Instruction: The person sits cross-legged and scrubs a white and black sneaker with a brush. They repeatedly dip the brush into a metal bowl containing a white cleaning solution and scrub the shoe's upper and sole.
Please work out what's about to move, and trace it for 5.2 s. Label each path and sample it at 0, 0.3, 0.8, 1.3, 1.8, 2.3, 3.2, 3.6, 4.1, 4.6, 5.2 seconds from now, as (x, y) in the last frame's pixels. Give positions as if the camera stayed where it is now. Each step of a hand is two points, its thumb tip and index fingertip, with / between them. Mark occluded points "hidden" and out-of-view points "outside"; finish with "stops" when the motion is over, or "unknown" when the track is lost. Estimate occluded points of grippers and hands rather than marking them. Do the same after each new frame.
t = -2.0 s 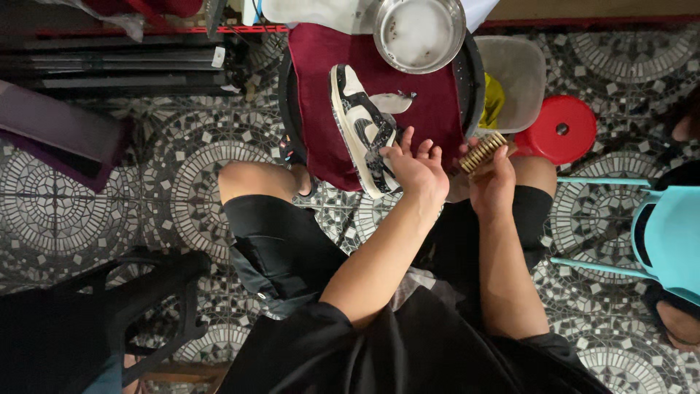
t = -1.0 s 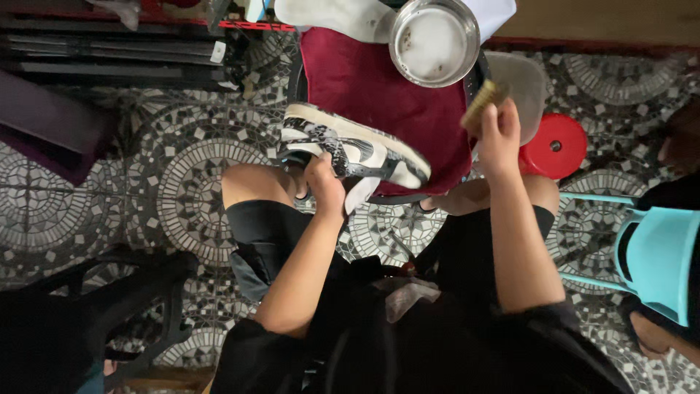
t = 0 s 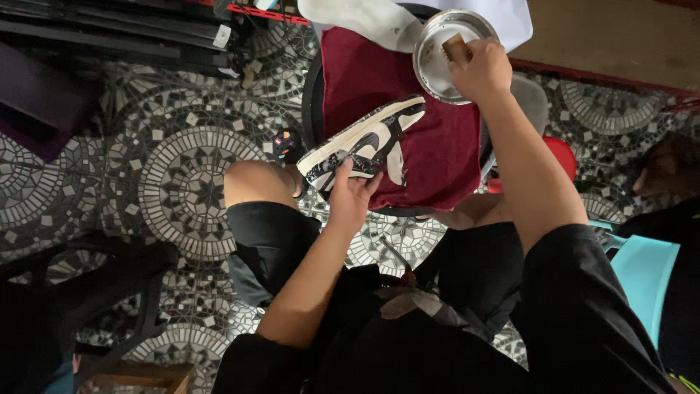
wooden scrub brush: (456, 49) (463, 48) (467, 42) (401, 111) (398, 131) (392, 137) (364, 155) (394, 126) (379, 144) (356, 157) (388, 122)
left hand: (349, 161)/(358, 154) (340, 162)/(360, 153) (361, 162)/(376, 164) (364, 157)/(373, 161) (376, 154)/(389, 163) (366, 154)/(373, 163) (385, 186)/(382, 179) (374, 176)/(379, 180) (359, 169)/(371, 175) (363, 176)/(368, 177) (358, 177)/(369, 177)
right hand: (451, 65)/(465, 65) (458, 64)/(470, 68) (459, 57)/(471, 47) (404, 128)/(410, 122) (396, 145)/(404, 142) (395, 152)/(408, 150) (360, 170)/(367, 150) (390, 136)/(403, 121) (380, 148)/(390, 157) (354, 174)/(361, 156) (383, 137)/(397, 126)

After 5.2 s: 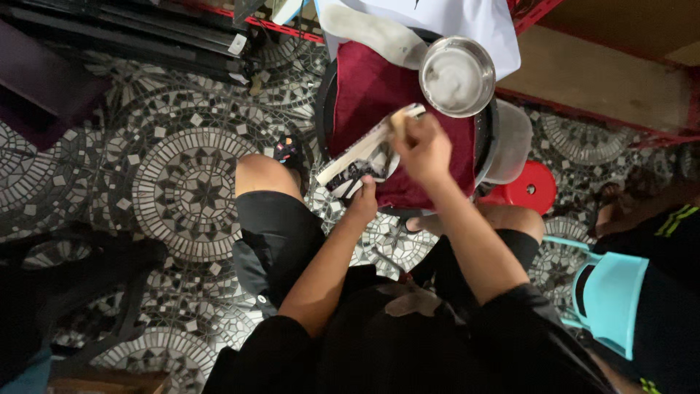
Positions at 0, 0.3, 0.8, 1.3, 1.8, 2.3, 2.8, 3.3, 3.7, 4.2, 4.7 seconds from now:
wooden scrub brush: (398, 126) (415, 119) (416, 124) (405, 126) (386, 150) (368, 159) (357, 165) (376, 137) (407, 134) (383, 155) (473, 168)
left hand: (364, 178)/(372, 182) (369, 175)/(375, 182) (368, 172)/(372, 183) (366, 171)/(371, 175) (369, 182)/(372, 186) (382, 185)/(387, 188) (389, 198)/(382, 179) (403, 216)/(392, 199) (388, 198)/(384, 179) (366, 189)/(378, 180) (370, 145)/(375, 166)
right hand: (393, 139)/(406, 130) (411, 119)/(421, 128) (415, 128)/(425, 137) (399, 138)/(411, 122) (385, 153)/(398, 163) (372, 170)/(375, 155) (362, 165)/(374, 160) (371, 159)/(383, 148) (397, 146)/(410, 148) (381, 171)/(393, 162) (475, 166)/(482, 159)

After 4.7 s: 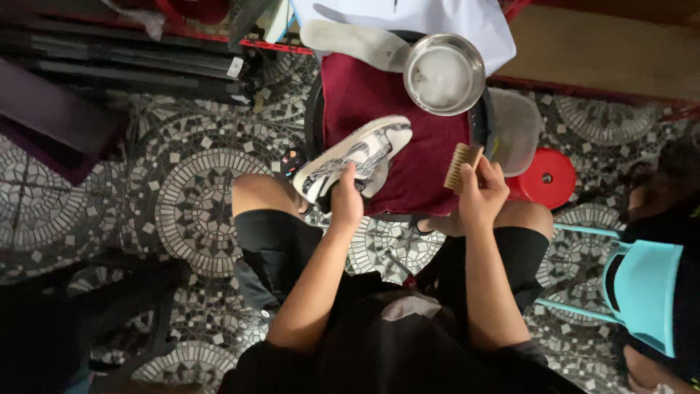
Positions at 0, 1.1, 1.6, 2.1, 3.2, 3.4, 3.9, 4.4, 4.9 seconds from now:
white and black sneaker: (353, 156) (390, 161) (399, 162) (397, 159) (366, 162) (368, 160) (369, 163) (368, 160) (365, 158)
wooden scrub brush: (463, 167) (463, 166) (464, 168) (466, 167) (451, 64) (451, 68) (450, 70) (441, 68) (462, 67)
left hand: (351, 156)/(363, 175) (394, 166)/(362, 168) (414, 170)/(407, 158) (402, 165)/(395, 161) (378, 185)/(382, 188) (413, 178)/(381, 181) (363, 122)/(399, 134) (363, 120)/(382, 127) (371, 130)/(382, 130)
right hand: (465, 165)/(472, 157) (473, 159)/(463, 161) (477, 163)/(465, 163) (477, 162)/(465, 161) (453, 78)/(468, 80) (452, 81)/(469, 82) (447, 66)/(468, 82) (444, 80)/(456, 83) (463, 63)/(473, 73)

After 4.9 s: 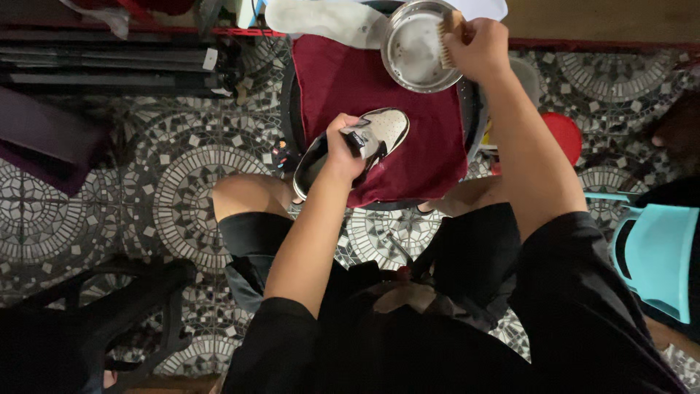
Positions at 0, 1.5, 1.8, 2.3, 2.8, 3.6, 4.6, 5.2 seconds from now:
white and black sneaker: (353, 150) (356, 156) (357, 157) (358, 153) (354, 155) (354, 154) (353, 154) (358, 164)
wooden scrub brush: (451, 38) (448, 27) (435, 60) (408, 119) (405, 126) (416, 127) (408, 122) (386, 115)
left hand: (356, 119)/(369, 118) (364, 122)/(374, 121) (364, 119)/(379, 116) (368, 121)/(375, 122) (362, 115)/(371, 122) (358, 114)/(379, 117) (357, 110)/(381, 117) (355, 106)/(395, 118)
right hand: (451, 34)/(464, 44) (447, 42)/(453, 26) (433, 67)/(443, 76) (400, 134)/(411, 129) (400, 135)/(415, 140) (407, 130)/(422, 141) (400, 129)/(415, 145) (384, 112)/(406, 120)

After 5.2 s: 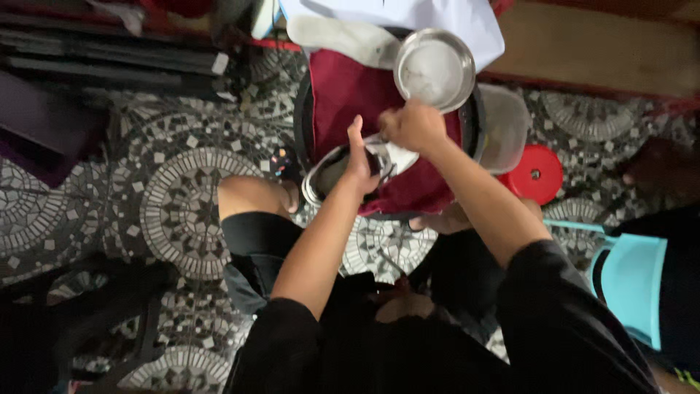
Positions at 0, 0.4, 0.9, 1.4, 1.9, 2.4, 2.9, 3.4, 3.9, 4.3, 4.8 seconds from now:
wooden scrub brush: (389, 123) (381, 125) (395, 154) (397, 160) (424, 136) (433, 143) (407, 151) (394, 145) (394, 144) (410, 131) (415, 134)
left hand: (363, 110)/(398, 126) (359, 111)/(396, 123) (344, 107)/(390, 114) (337, 110)/(385, 116) (340, 116)/(391, 122) (335, 122)/(387, 126) (335, 123)/(385, 126) (347, 123)/(395, 128) (349, 121)/(396, 128) (344, 119)/(388, 122) (346, 121)/(391, 124)
right hand: (388, 119)/(408, 128) (380, 129)/(398, 128) (399, 149)/(407, 151) (396, 158)/(407, 159) (414, 140)/(425, 143) (425, 149)/(436, 157) (404, 154)/(414, 154) (393, 154)/(405, 145) (394, 146)/(405, 140) (401, 138)/(418, 142) (405, 140)/(422, 147)

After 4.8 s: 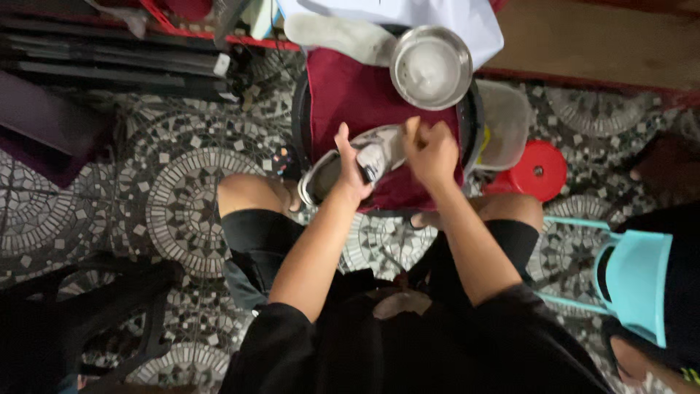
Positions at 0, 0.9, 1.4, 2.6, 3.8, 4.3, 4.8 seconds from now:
white and black sneaker: (357, 163) (356, 159) (357, 158) (358, 159) (374, 151) (363, 149) (357, 159)
wooden scrub brush: (411, 132) (402, 144) (390, 149) (414, 143) (458, 156) (463, 156) (464, 154)
left hand: (342, 121)/(388, 123) (343, 115)/(390, 122) (341, 113)/(391, 120) (347, 113)/(392, 124) (396, 185)/(371, 165) (351, 180)/(335, 184) (340, 168)/(333, 180)
right hand: (401, 139)/(419, 146) (400, 146)/(412, 154) (390, 152)/(402, 144) (407, 150)/(419, 148) (468, 151)/(462, 154) (472, 150)/(466, 153) (476, 149)/(468, 154)

